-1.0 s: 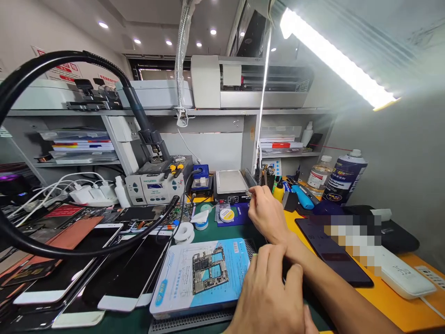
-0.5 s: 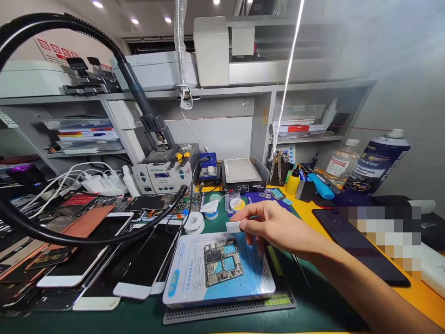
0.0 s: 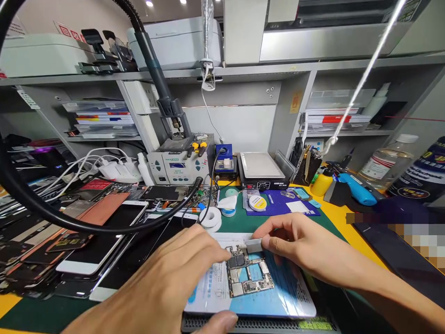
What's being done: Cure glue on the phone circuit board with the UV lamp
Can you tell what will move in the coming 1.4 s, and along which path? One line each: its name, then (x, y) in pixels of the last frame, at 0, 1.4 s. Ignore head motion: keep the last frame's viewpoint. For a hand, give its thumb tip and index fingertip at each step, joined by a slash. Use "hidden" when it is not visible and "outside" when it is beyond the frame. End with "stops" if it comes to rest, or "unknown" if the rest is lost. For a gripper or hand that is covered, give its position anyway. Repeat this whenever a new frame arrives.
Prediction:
left hand: (205, 333)/(213, 274) (227, 247)/(239, 249)
right hand: (256, 237)/(255, 246) (249, 227)/(253, 242)

